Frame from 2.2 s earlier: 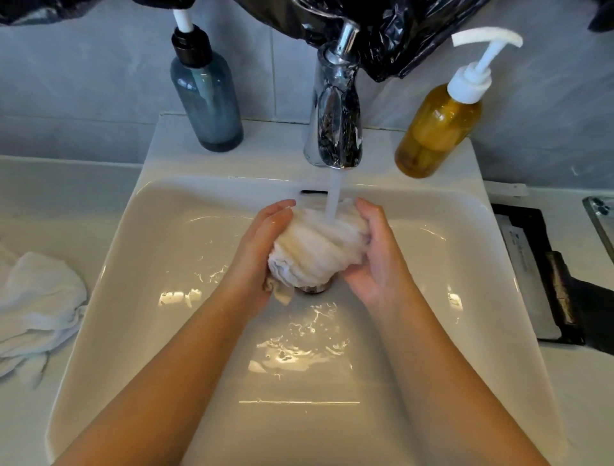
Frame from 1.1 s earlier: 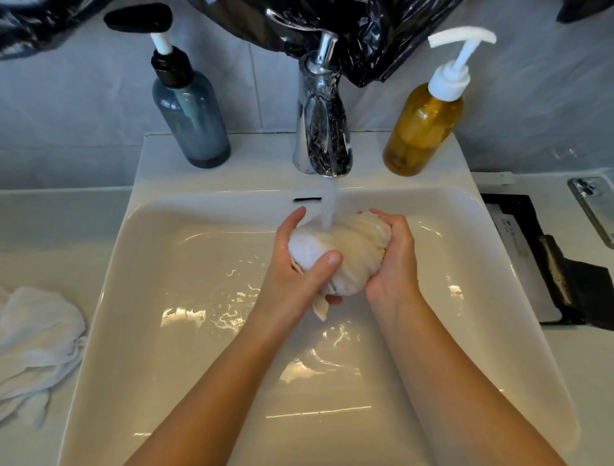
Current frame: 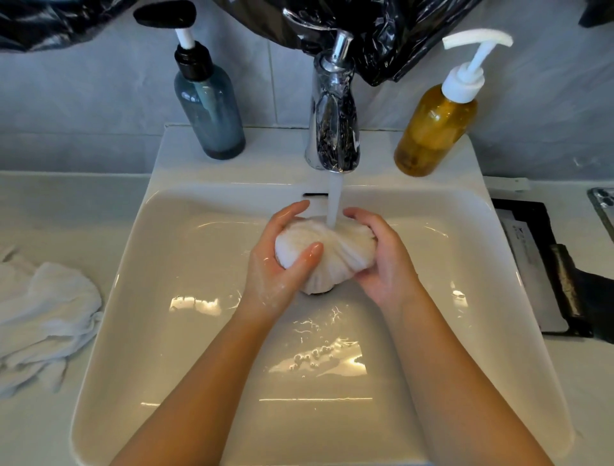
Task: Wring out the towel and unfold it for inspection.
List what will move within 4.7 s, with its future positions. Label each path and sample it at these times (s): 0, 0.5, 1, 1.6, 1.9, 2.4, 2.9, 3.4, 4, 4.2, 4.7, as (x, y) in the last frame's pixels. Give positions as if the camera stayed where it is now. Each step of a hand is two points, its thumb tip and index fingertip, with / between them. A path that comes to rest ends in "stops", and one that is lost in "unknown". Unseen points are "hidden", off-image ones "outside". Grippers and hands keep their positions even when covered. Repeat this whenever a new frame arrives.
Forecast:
wet white towel with orange logo: (328, 250) (329, 254) (317, 243) (308, 244) (301, 241) (335, 236) (336, 235) (309, 246) (317, 246) stops
left hand: (319, 244)/(308, 207) (303, 228)/(312, 228) (286, 225)/(293, 218) (274, 233)/(289, 248) (267, 233)/(303, 235) (296, 218)/(326, 227) (278, 213)/(324, 221) (271, 230)/(304, 243) (272, 222)/(318, 227) (274, 221)/(321, 230) (273, 226)/(307, 227)
right hand: (348, 210)/(340, 217) (350, 228)/(342, 225) (351, 203)/(334, 205) (344, 210)/(326, 197) (313, 229)/(323, 191) (364, 204)/(359, 199) (375, 200)/(359, 199) (340, 215)/(335, 207) (349, 207)/(336, 202) (351, 208)/(340, 202) (350, 206)/(331, 203)

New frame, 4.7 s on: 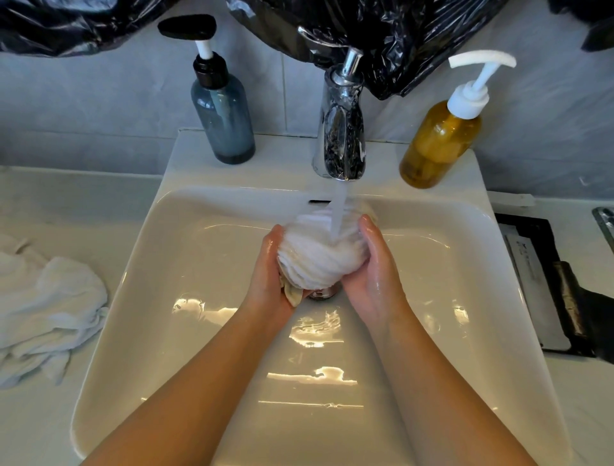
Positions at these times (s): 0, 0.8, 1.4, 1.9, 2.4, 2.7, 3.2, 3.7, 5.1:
wet white towel with orange logo: (323, 250) (336, 250) (353, 241) (327, 266) (320, 249) (325, 249) (316, 250) (332, 256) (327, 263)
left hand: (279, 230)/(311, 233) (293, 226)/(328, 235) (324, 203)/(358, 224) (303, 245)/(334, 256) (305, 221)/(301, 210) (287, 208)/(318, 224) (279, 221)/(310, 234) (357, 296)/(349, 278) (330, 287)/(339, 285)
right hand: (355, 214)/(336, 210) (377, 208)/(356, 212) (385, 210)/(376, 207) (347, 226)/(325, 232) (365, 202)/(339, 209) (340, 215)/(331, 206) (333, 196)/(315, 209) (334, 218)/(330, 222) (330, 212)/(310, 208)

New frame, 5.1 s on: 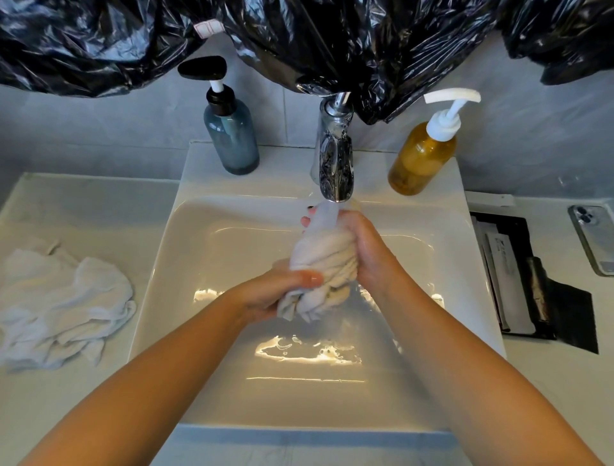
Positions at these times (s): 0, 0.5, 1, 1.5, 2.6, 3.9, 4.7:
wet white towel with orange logo: (323, 264) (333, 248) (334, 246) (329, 255) (323, 254) (312, 255) (313, 253)
left hand: (325, 286)/(334, 283) (329, 274)/(323, 266) (334, 292)/(335, 262) (335, 297)/(344, 273) (331, 315)/(335, 292) (298, 251)/(273, 222) (297, 251)/(305, 251)
right hand: (326, 219)/(309, 215) (345, 202)/(334, 215) (336, 217)/(339, 209) (317, 212)/(314, 203) (306, 222)/(304, 214) (353, 218)/(334, 224) (317, 215)/(318, 215)

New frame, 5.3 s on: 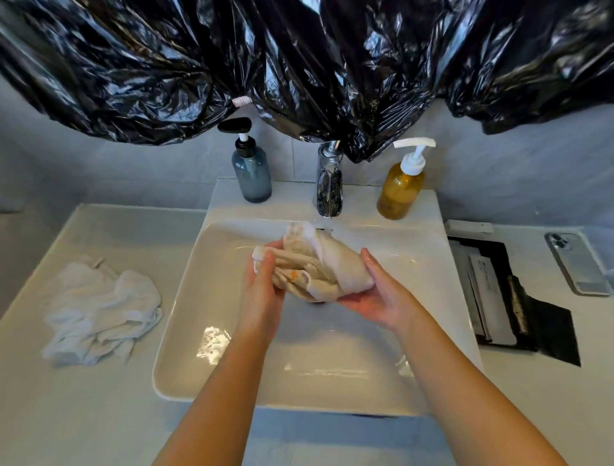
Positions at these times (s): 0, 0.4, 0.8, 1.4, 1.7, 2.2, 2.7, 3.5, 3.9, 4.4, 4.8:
wet white towel with orange logo: (319, 264) (335, 288) (334, 311) (317, 313) (316, 337) (293, 313) (287, 314) (349, 302) (357, 289) (387, 302) (390, 309)
left hand: (271, 252)/(285, 243) (310, 227)/(335, 233) (271, 235)/(278, 248) (255, 171)/(250, 202) (289, 349)/(280, 290) (257, 297)/(255, 295) (247, 281)/(250, 282) (273, 276)/(275, 274) (295, 254)/(296, 243) (302, 233)/(309, 245) (302, 237)/(305, 249)
right hand: (357, 249)/(336, 259) (347, 277)/(349, 254) (397, 311)/(419, 291) (348, 302)/(345, 303) (346, 324)/(341, 297) (292, 353)/(271, 325) (294, 355)/(301, 355) (404, 345)/(408, 302) (332, 278)/(331, 258) (326, 252)/(329, 263) (325, 256)/(326, 260)

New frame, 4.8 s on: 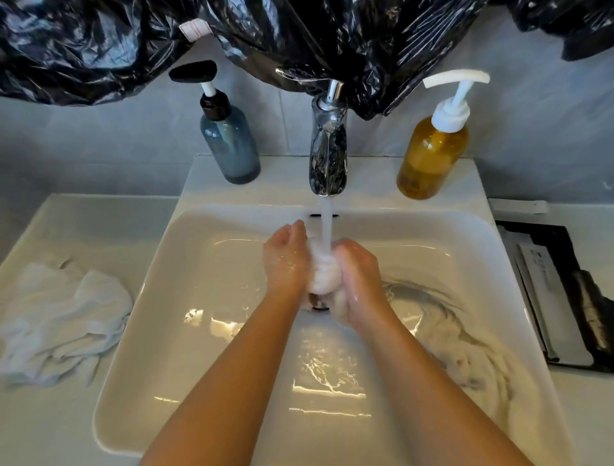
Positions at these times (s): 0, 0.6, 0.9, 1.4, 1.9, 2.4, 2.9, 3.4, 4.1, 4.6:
wet white towel with orange logo: (417, 322) (425, 329) (424, 330) (424, 328) (425, 328) (425, 329) (422, 329) (423, 330) (420, 326) (408, 306)
left hand: (298, 226)/(302, 242) (318, 237)/(323, 262) (311, 224)/(314, 250) (302, 224)/(308, 251) (302, 223)/(317, 241) (317, 232)/(320, 252) (306, 234)/(312, 257) (305, 232)/(315, 255) (278, 203)/(291, 221) (229, 234)/(237, 245)
right hand: (328, 250)/(329, 255) (342, 235)/(328, 244) (330, 248)/(331, 253) (327, 252)/(325, 251) (343, 232)/(333, 243) (330, 244)/(324, 252) (329, 246)/(326, 254) (328, 243)/(322, 252) (307, 249)/(315, 249) (319, 275)/(330, 253)

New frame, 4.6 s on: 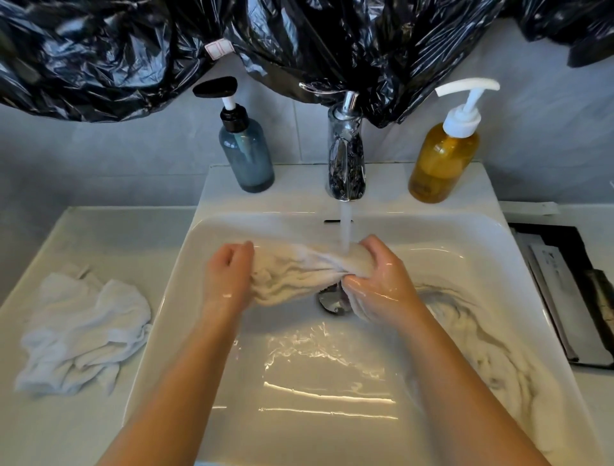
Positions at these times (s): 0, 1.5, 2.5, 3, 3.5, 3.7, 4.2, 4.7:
wet white towel with orange logo: (427, 307) (440, 333) (441, 339) (437, 337) (330, 272) (337, 274) (366, 258) (354, 283)
left hand: (248, 241)/(256, 251) (341, 251)/(347, 248) (339, 244)/(347, 263) (346, 236)/(346, 252) (237, 205)/(238, 230) (259, 260)/(262, 272) (340, 275)/(335, 248) (339, 244)/(344, 253)
right hand: (337, 279)/(346, 257) (353, 224)/(337, 239) (339, 253)/(339, 262) (343, 250)/(338, 255) (342, 291)/(346, 279) (359, 267)/(355, 253) (374, 247)/(368, 236) (345, 232)/(334, 249)

